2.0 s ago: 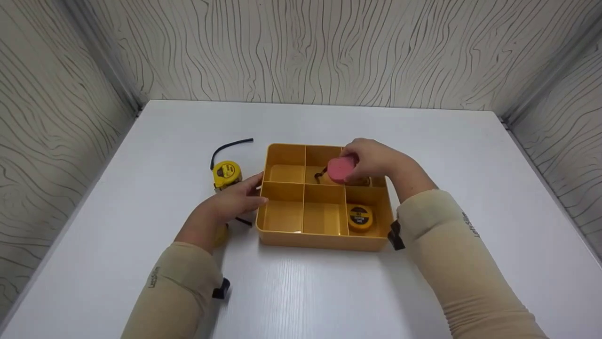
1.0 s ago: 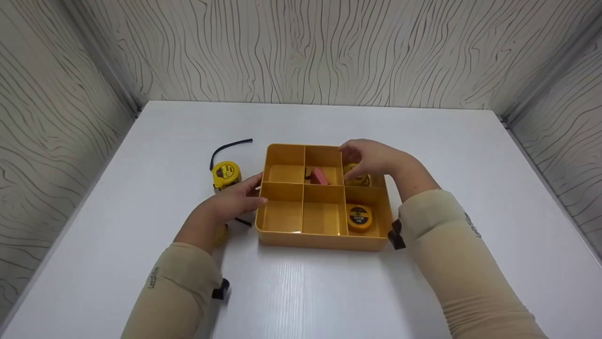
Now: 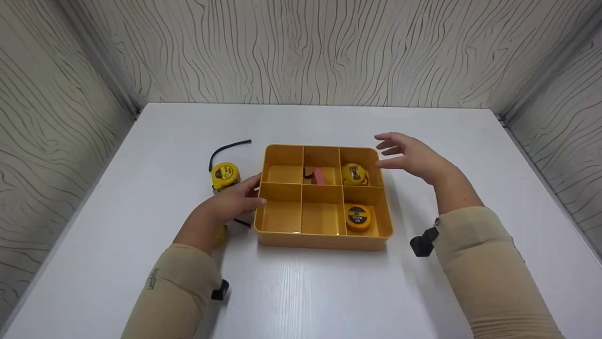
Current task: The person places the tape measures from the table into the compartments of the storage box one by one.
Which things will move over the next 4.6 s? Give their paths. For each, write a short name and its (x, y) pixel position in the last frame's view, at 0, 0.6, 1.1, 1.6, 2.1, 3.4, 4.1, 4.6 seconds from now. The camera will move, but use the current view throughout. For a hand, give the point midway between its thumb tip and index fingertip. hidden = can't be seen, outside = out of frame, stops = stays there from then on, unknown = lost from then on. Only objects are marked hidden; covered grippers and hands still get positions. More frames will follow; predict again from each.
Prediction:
small yellow tape measure with black-red label: (216, 235) (216, 235) (216, 235) (216, 235) (216, 235) (214, 233) (211, 231) (214, 222)
left hand: (275, 194) (275, 194) (274, 194) (275, 194) (269, 188) (232, 225) (225, 237) (228, 232)
right hand: (380, 160) (393, 179) (384, 194) stops

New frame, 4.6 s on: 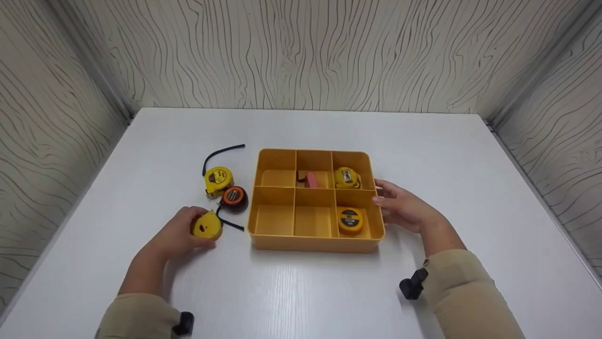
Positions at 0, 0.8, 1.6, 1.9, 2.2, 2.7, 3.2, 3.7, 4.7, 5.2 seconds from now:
small yellow tape measure with black-red label: (207, 226) (209, 217) (221, 197) (228, 191) (244, 185) (277, 186) (294, 196) (297, 211) stops
left hand: (222, 236) (221, 225) (233, 206) (239, 201) (255, 196) (287, 196) (303, 206) (305, 222) stops

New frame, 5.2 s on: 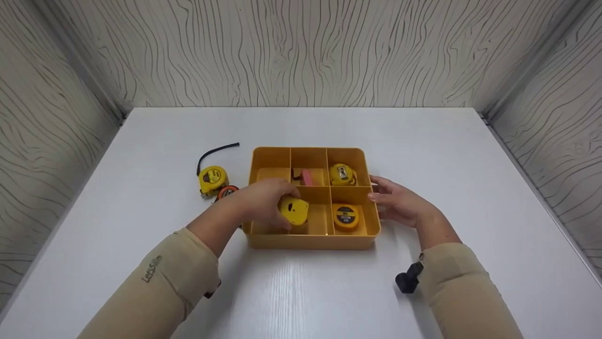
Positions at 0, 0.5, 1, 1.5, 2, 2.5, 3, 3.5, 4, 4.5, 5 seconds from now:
small yellow tape measure with black-red label: (294, 211) (308, 223) stops
left hand: (303, 221) (301, 218) (298, 212) (284, 191) (253, 179) (237, 188) (237, 198) (243, 203) (245, 208) (245, 209) (241, 196)

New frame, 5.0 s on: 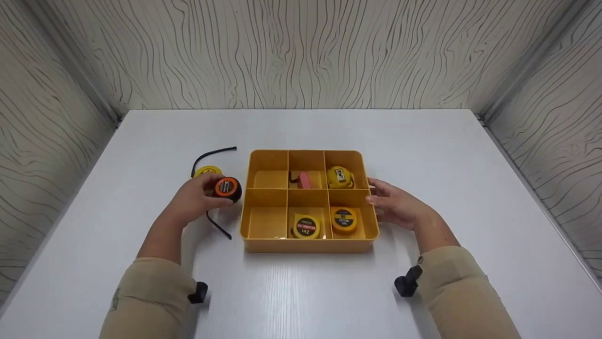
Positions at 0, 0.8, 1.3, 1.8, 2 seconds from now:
black and orange tape measure: (228, 189) (229, 169) (237, 157) (252, 148) (258, 143)
left hand: (238, 199) (240, 181) (247, 170) (261, 161) (267, 156)

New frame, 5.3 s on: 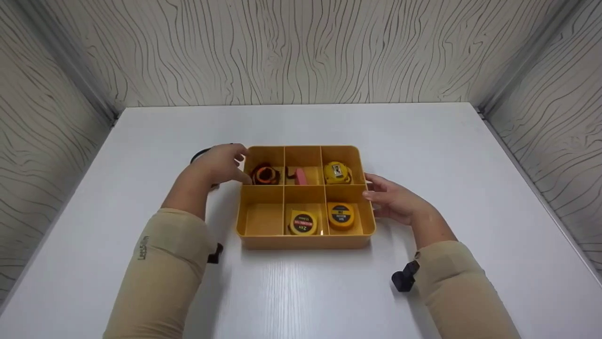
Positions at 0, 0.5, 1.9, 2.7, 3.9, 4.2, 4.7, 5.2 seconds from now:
large yellow tape measure with black strap: (211, 178) (211, 178) (211, 178) (204, 172) (207, 177) (208, 172) (218, 160) (221, 156)
left hand: (258, 176) (258, 175) (218, 169) (216, 179) (215, 188) (217, 181) (226, 171) (232, 167)

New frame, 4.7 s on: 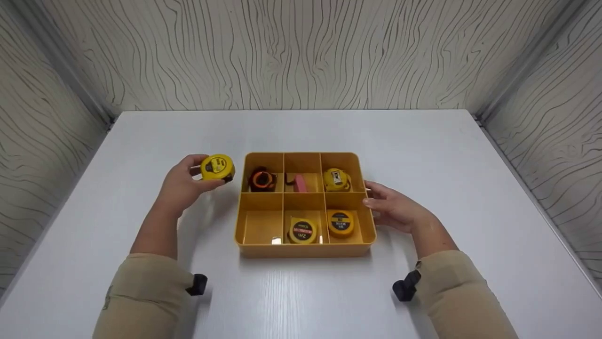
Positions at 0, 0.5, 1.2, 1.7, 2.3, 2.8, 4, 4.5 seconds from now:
large yellow tape measure with black strap: (218, 169) (223, 165) (235, 151) (243, 156) (250, 160) (255, 174) (255, 201) (252, 211)
left hand: (225, 177) (231, 173) (243, 160) (251, 165) (259, 169) (264, 184) (263, 212) (253, 215)

